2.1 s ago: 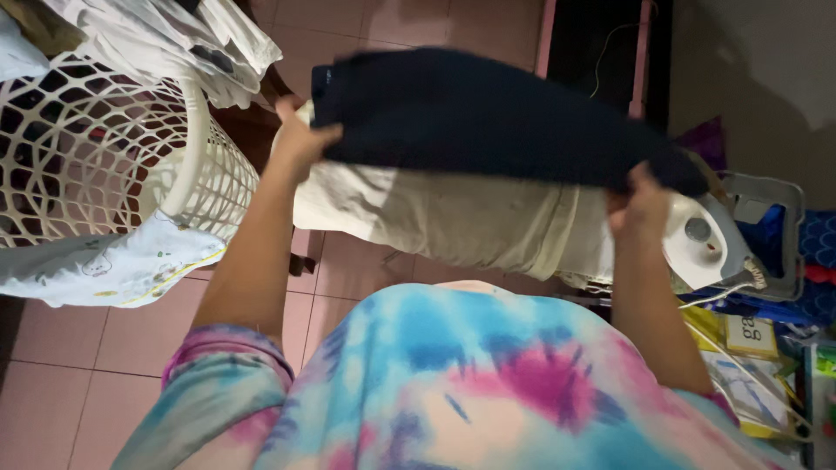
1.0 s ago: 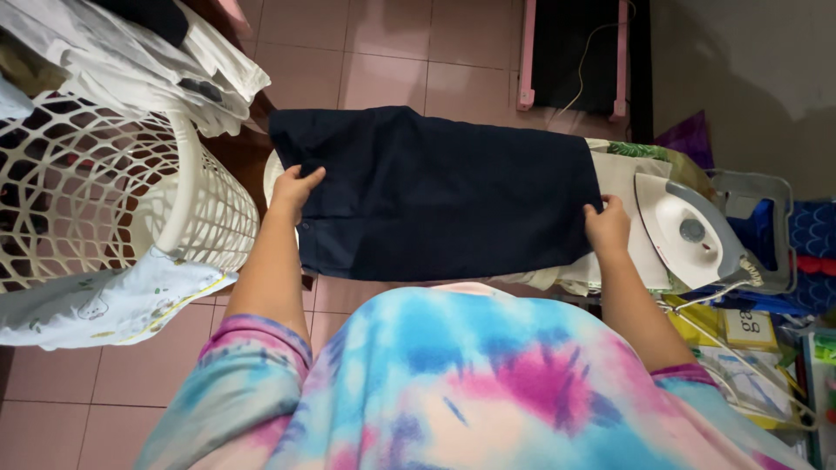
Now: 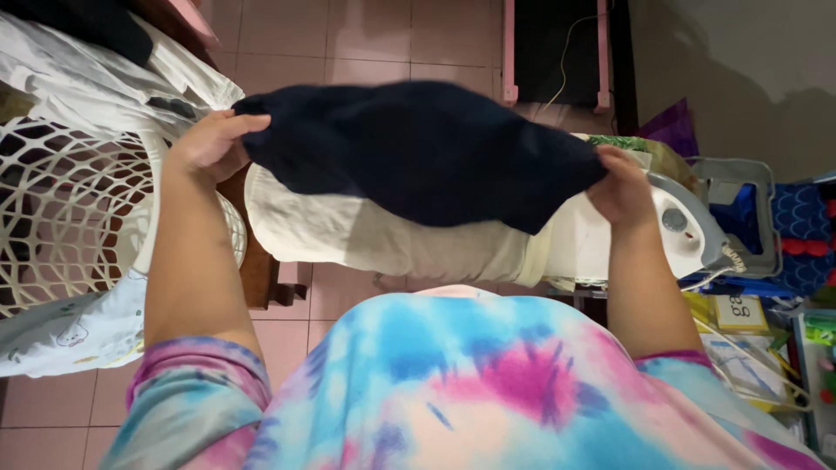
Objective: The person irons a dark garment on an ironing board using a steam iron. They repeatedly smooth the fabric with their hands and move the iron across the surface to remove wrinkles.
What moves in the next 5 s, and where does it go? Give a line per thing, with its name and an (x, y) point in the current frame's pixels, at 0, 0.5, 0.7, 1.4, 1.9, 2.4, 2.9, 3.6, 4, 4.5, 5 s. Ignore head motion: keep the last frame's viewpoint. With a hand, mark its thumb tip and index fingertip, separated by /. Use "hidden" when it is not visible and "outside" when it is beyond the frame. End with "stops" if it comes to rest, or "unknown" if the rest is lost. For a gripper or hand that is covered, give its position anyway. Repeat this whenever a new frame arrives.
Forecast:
dark navy garment: (421, 148) (396, 179) (404, 165) (448, 159) (437, 180) (487, 109) (444, 182) (441, 189) (431, 187) (423, 179) (424, 185)
white and grey steam iron: (679, 227) (679, 227) (679, 227) (679, 227) (679, 227) (679, 227) (679, 227) (667, 208) (603, 206) (452, 250) (340, 244)
left hand: (264, 119)/(278, 117) (256, 155)/(252, 160) (251, 109)/(254, 122) (286, 200)/(287, 186) (298, 190)/(283, 192) (279, 56)/(262, 62) (307, 217)/(283, 210) (305, 228)/(288, 222) (300, 226)/(284, 222) (294, 217)/(276, 210) (295, 212)/(275, 202)
right hand: (607, 158)/(596, 151) (522, 194)/(519, 200) (558, 113)/(563, 111) (623, 189)/(588, 200) (570, 183)/(565, 187) (699, 73)/(698, 75) (595, 226)/(608, 230) (653, 206)/(688, 180) (610, 201)/(633, 196) (466, 242)/(486, 229) (356, 234)/(379, 224)

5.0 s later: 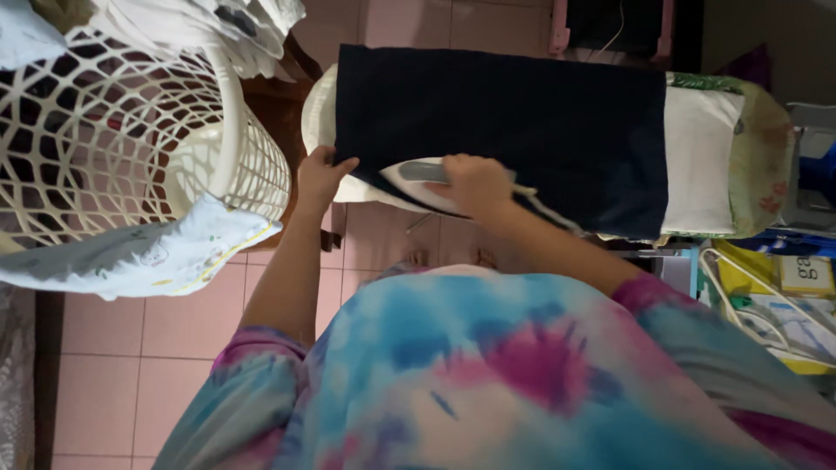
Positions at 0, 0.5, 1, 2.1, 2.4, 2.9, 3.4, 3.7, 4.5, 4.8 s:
dark navy garment: (503, 136) (518, 146) (518, 146) (518, 146) (518, 146) (518, 146) (518, 146) (518, 146) (518, 146) (536, 133)
white and grey steam iron: (439, 184) (466, 191) (629, 206) (661, 166) (660, 211) (540, 199) (454, 188) (529, 198) (625, 190) (520, 160)
left hand: (355, 161)/(333, 150) (388, 156)/(382, 138) (406, 183)/(390, 152) (504, 245)/(524, 203) (426, 206)/(443, 190) (362, 200)/(367, 193) (345, 182)/(353, 174) (438, 167)/(442, 150) (420, 170)/(390, 155) (377, 169)/(366, 170)
right hand: (426, 185)/(451, 175) (445, 190)/(468, 183) (618, 198)/(645, 202) (650, 160)/(671, 158) (648, 220)/(663, 199) (517, 202)/(544, 190) (429, 189)/(456, 177) (506, 197)/(529, 190) (600, 189)/(627, 183) (493, 163)/(517, 151)

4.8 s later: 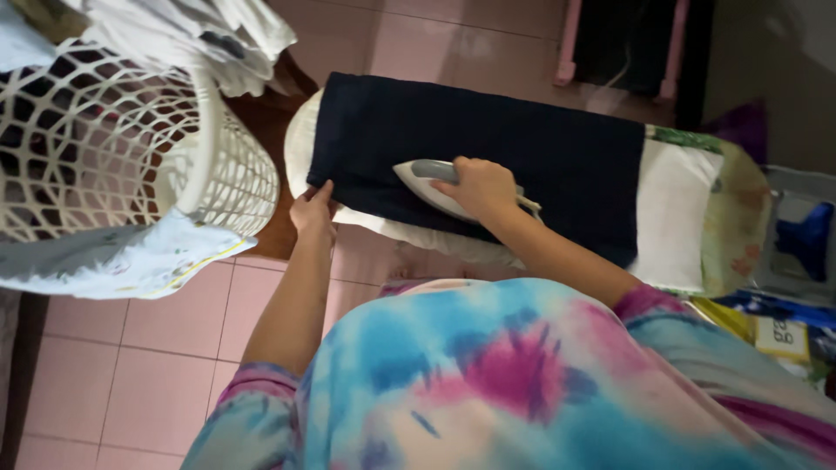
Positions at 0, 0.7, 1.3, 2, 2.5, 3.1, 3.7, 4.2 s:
dark navy garment: (481, 161) (477, 169) (465, 177) (463, 171) stops
white and grey steam iron: (448, 187) (437, 190) (611, 237) (427, 217) (431, 216) (615, 222) (585, 210) (474, 189)
left hand: (331, 181)/(324, 181) (331, 183)/(318, 184) (324, 182)/(308, 185) (321, 205)/(308, 205) (324, 175)/(314, 165) (474, 266)/(466, 210) (421, 244)/(438, 207) (342, 202)/(350, 197)
right hand: (431, 186)/(458, 177) (424, 188)/(448, 180) (613, 230)/(641, 235) (408, 220)/(435, 208) (417, 215)/(441, 206) (623, 208)/(649, 223) (587, 215)/(609, 200) (458, 187)/(481, 173)

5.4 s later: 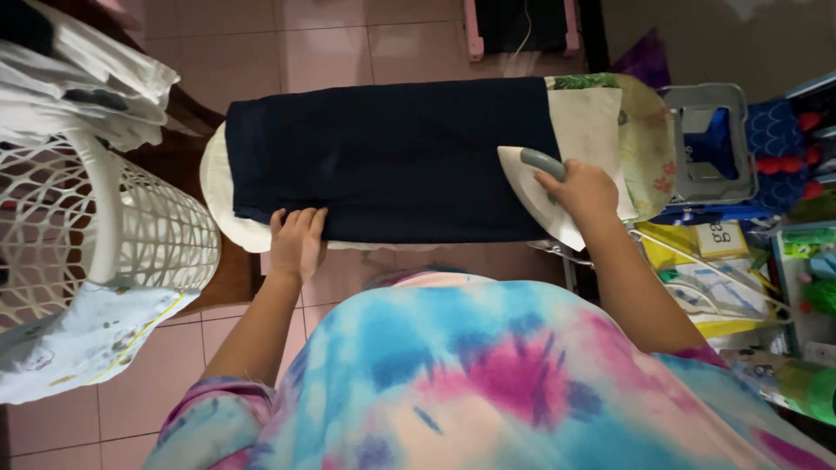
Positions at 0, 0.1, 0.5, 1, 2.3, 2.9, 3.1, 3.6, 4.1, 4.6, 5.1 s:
dark navy garment: (392, 162) (392, 162) (392, 162) (392, 162) (425, 165) (419, 171) (418, 168) (418, 165) (419, 161) (406, 167) (403, 173)
white and grey steam iron: (542, 189) (540, 193) (517, 186) (633, 156) (632, 145) (627, 141) (626, 143) (475, 195) (329, 209) (393, 202) (567, 188)
left hand: (319, 230)/(326, 207) (335, 224)/(345, 199) (392, 228)/(406, 202) (369, 237)/(350, 189) (293, 228)/(287, 231) (272, 220)/(266, 225) (266, 211)/(263, 218) (272, 214)/(266, 217) (263, 214)/(258, 218) (260, 212)/(255, 218) (256, 213)/(252, 221)
right hand: (533, 177)/(560, 179) (533, 183)/(559, 183) (513, 180)/(538, 174) (598, 138)/(615, 129) (597, 196)/(605, 213) (626, 119)/(662, 105) (618, 123)/(646, 119) (464, 194)/(481, 179) (308, 215)/(328, 200) (379, 200)/(399, 190) (561, 173)/(589, 175)

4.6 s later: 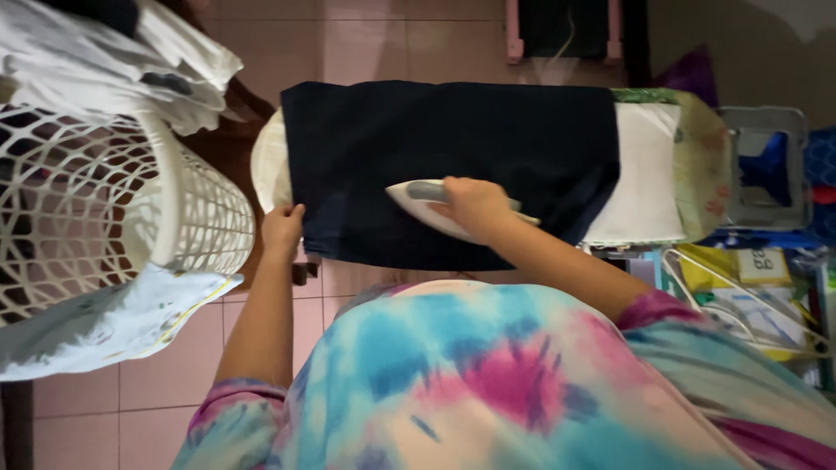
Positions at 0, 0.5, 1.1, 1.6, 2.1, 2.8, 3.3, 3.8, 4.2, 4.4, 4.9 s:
white and grey steam iron: (441, 206) (617, 206) (573, 188) (587, 141) (569, 218) (386, 214) (512, 207) (588, 190) (543, 168) (589, 160) (531, 189)
left hand: (302, 205)/(296, 211) (297, 206)/(292, 214) (464, 239)/(446, 200) (465, 245)/(445, 206) (336, 208)/(308, 191) (309, 222)/(299, 222) (311, 218)/(299, 215) (342, 218)/(317, 191) (437, 239)/(411, 203) (441, 239)/(415, 203) (307, 222)/(290, 217)
right hand: (431, 204)/(452, 196) (616, 191)/(644, 196) (577, 193)/(596, 174) (584, 142)/(602, 128) (575, 230)/(585, 209) (363, 221)/(384, 204) (505, 202)/(527, 194) (585, 187)/(607, 177) (539, 166)/(562, 155) (584, 155)/(610, 146) (526, 199)/(541, 178)

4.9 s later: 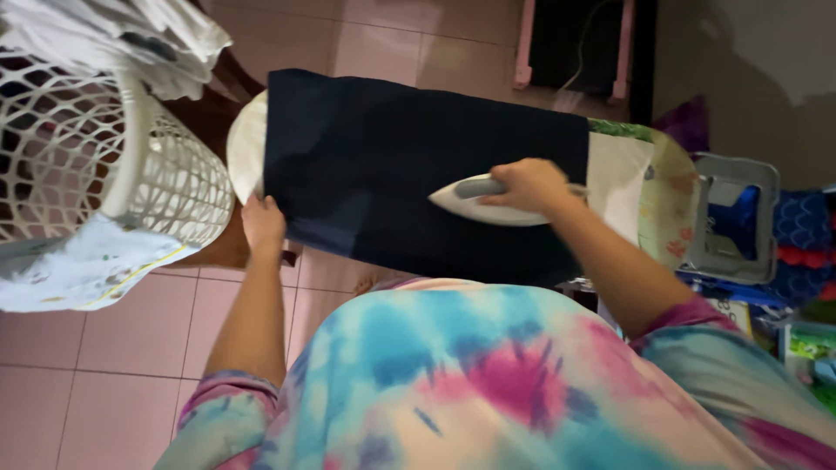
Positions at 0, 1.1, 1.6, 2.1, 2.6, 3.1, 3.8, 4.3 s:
dark navy garment: (425, 180) (427, 180) (427, 180) (427, 180) (423, 182) (427, 179) (443, 183) (437, 178)
white and grey steam iron: (492, 200) (454, 196) (565, 195) (612, 191) (648, 198) stops
left hand: (274, 193)/(259, 186) (358, 202)/(338, 174) (367, 212)/(345, 178) (370, 212)/(349, 178) (268, 178)/(258, 168) (281, 174)/(273, 178) (281, 180)/(281, 183) (282, 191)/(280, 193)
right hand: (481, 206)/(501, 189) (444, 190)/(464, 187) (562, 190)/(582, 187) (605, 177)/(629, 185) (570, 198)/(585, 191) (573, 204)/(585, 211) (600, 232)/(624, 230) (652, 181)/(685, 179)

